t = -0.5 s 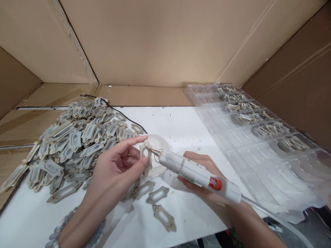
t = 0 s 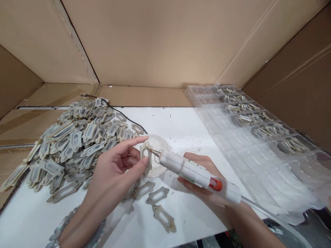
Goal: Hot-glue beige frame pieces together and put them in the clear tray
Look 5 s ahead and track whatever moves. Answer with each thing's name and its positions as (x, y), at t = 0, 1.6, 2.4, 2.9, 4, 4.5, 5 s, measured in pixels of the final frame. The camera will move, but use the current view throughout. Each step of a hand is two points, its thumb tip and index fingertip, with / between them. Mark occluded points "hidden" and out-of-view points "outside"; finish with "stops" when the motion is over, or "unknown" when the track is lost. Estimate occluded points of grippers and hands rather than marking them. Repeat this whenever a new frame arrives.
white hot glue gun: (191, 172) (199, 164) (184, 175) (183, 175) (182, 174) (178, 173) (191, 162)
beige frame piece: (146, 157) (137, 149) (137, 150) (137, 152) (137, 150) (140, 150) (101, 155)
left hand: (150, 156)/(147, 140) (137, 142)/(134, 130) (140, 149)/(136, 134) (139, 150)/(136, 138) (139, 148)/(134, 137) (139, 148)/(134, 137) (99, 149)/(91, 144)
right hand: (177, 175)/(194, 183) (182, 171)/(200, 177) (177, 182)/(192, 187) (175, 182)/(191, 189) (175, 181)/(191, 188) (183, 174)/(190, 182) (187, 166)/(195, 175)

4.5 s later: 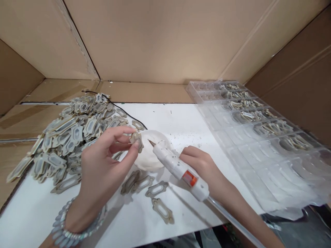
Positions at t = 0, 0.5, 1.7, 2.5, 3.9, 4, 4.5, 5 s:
white hot glue gun: (177, 167) (190, 157) (188, 156) (187, 154) (189, 152) (193, 151) (219, 133) (212, 137)
beige frame piece: (137, 141) (100, 148) (116, 162) (118, 158) stops
beige frame piece: (130, 183) (130, 183) (130, 183) (130, 183) (126, 182) (131, 179) (182, 158) (182, 161)
left hand: (138, 142)/(133, 131) (99, 143)/(91, 139) (110, 161)/(105, 161) (100, 156)/(103, 149) (122, 186)/(123, 181) (128, 184)/(129, 175) (183, 163)/(186, 154) (191, 163)/(180, 148)
right hand: (182, 168)/(188, 176) (185, 161)/(194, 170) (183, 160)/(195, 169) (186, 160)/(197, 167) (184, 158)/(198, 167) (183, 158)/(197, 165) (191, 151)/(200, 153) (189, 155)/(196, 157)

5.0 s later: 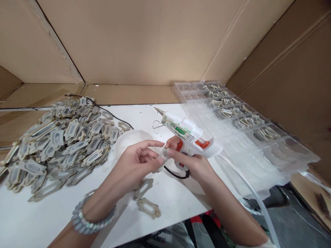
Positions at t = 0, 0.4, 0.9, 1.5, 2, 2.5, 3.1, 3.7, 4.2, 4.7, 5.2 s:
white hot glue gun: (187, 133) (175, 151) (166, 164) (165, 163) (166, 163) (166, 162) (169, 152) (170, 162) (163, 169) (162, 168) (160, 168)
beige frame piece: (162, 157) (122, 137) (123, 143) (123, 143) (123, 144) (123, 143) (120, 142) (112, 139) stops
left hand: (167, 158)/(161, 145) (126, 137)/(121, 123) (127, 146)/(124, 130) (127, 145)/(126, 130) (127, 144)/(125, 131) (127, 144)/(125, 130) (122, 144)/(127, 132) (118, 140)/(111, 124) (117, 142)/(113, 127) (117, 143)/(116, 129) (118, 143)/(116, 130)
right hand: (167, 150)/(175, 153) (161, 160)/(172, 163) (160, 164)/(167, 172) (159, 164)/(167, 174) (160, 164)/(166, 175) (159, 163)/(171, 171) (161, 159)/(173, 164) (160, 170)/(173, 172) (158, 177)/(167, 182) (157, 177)/(166, 180) (159, 174)/(168, 179)

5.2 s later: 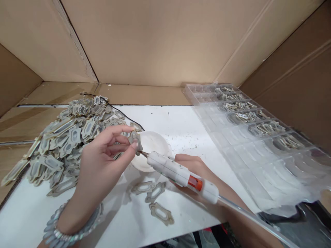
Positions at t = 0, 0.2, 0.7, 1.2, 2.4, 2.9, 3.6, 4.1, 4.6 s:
white hot glue gun: (175, 172) (175, 171) (173, 175) (183, 163) (191, 153) (200, 142) (191, 155) (185, 166) (184, 167)
beige frame piece: (135, 142) (135, 141) (137, 140) (113, 153) hidden (117, 172) stops
beige frame piece: (143, 187) (143, 187) (143, 187) (143, 187) (147, 181) (176, 152) (148, 146) (143, 146) (144, 147)
left hand: (136, 144)/(134, 130) (136, 143)/(134, 130) (137, 143)/(135, 132) (115, 159)/(111, 152) (148, 184)/(151, 175) (181, 159)/(176, 146) (153, 147)/(142, 137) (147, 145)/(137, 137) (148, 146)/(137, 139)
right hand: (174, 178)/(185, 184) (174, 177)/(186, 184) (175, 177)/(184, 183) (182, 167)/(189, 176) (178, 161)/(190, 168) (181, 150)/(188, 158) (176, 164)/(192, 169) (176, 172)/(188, 179) (177, 170)/(189, 179)

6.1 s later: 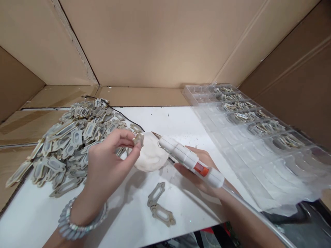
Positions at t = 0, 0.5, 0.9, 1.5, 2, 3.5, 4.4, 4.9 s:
white hot glue gun: (186, 157) (182, 169) (180, 171) (179, 171) (178, 171) (190, 151) (199, 145) (202, 148)
beige frame piece: (138, 142) (132, 140) (134, 141) (135, 141) (134, 140) (93, 172) hidden hidden
beige frame piece: (156, 194) (156, 194) (156, 194) (156, 194) (156, 194) (156, 194) (151, 167) (122, 142)
left hand: (141, 144)/(135, 142) (139, 140)/(125, 136) (138, 142)/(127, 137) (138, 144)/(128, 138) (137, 144)/(128, 139) (106, 171)/(107, 170) (156, 165)/(157, 152) (129, 131)/(132, 127)
right hand: (177, 165)/(188, 172) (176, 174)/(191, 180) (174, 175)/(188, 183) (174, 176)/(187, 182) (175, 174)/(187, 182) (177, 156)/(194, 164) (183, 154)/(198, 161) (182, 160)/(198, 167)

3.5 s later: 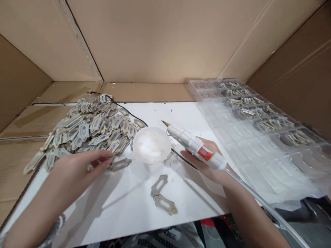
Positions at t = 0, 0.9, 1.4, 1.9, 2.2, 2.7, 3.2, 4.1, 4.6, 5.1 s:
white hot glue gun: (192, 145) (202, 138) (205, 141) (204, 139) (207, 133) (208, 128) (208, 127) (215, 126) (216, 126) (211, 130)
beige frame piece: (159, 185) (153, 157) (127, 135) (138, 156) (176, 157) (177, 160) (181, 156) (183, 151) (182, 149) (176, 154)
left hand: (112, 162)/(113, 162) (159, 156)/(160, 144) (132, 125)/(136, 120) (146, 142)/(151, 142) (187, 154)/(187, 151) (184, 154)/(191, 143) (179, 157)/(188, 140) (183, 151)/(187, 150) (180, 158)/(191, 164) (184, 156)/(178, 151)
right hand: (179, 149)/(196, 157) (185, 147)/(201, 154) (184, 153)/(200, 159) (183, 151)/(194, 161) (184, 152)/(195, 157) (186, 152)/(196, 152) (184, 151)/(197, 150) (188, 142)/(201, 146) (188, 144)/(201, 147) (187, 147)/(199, 150)

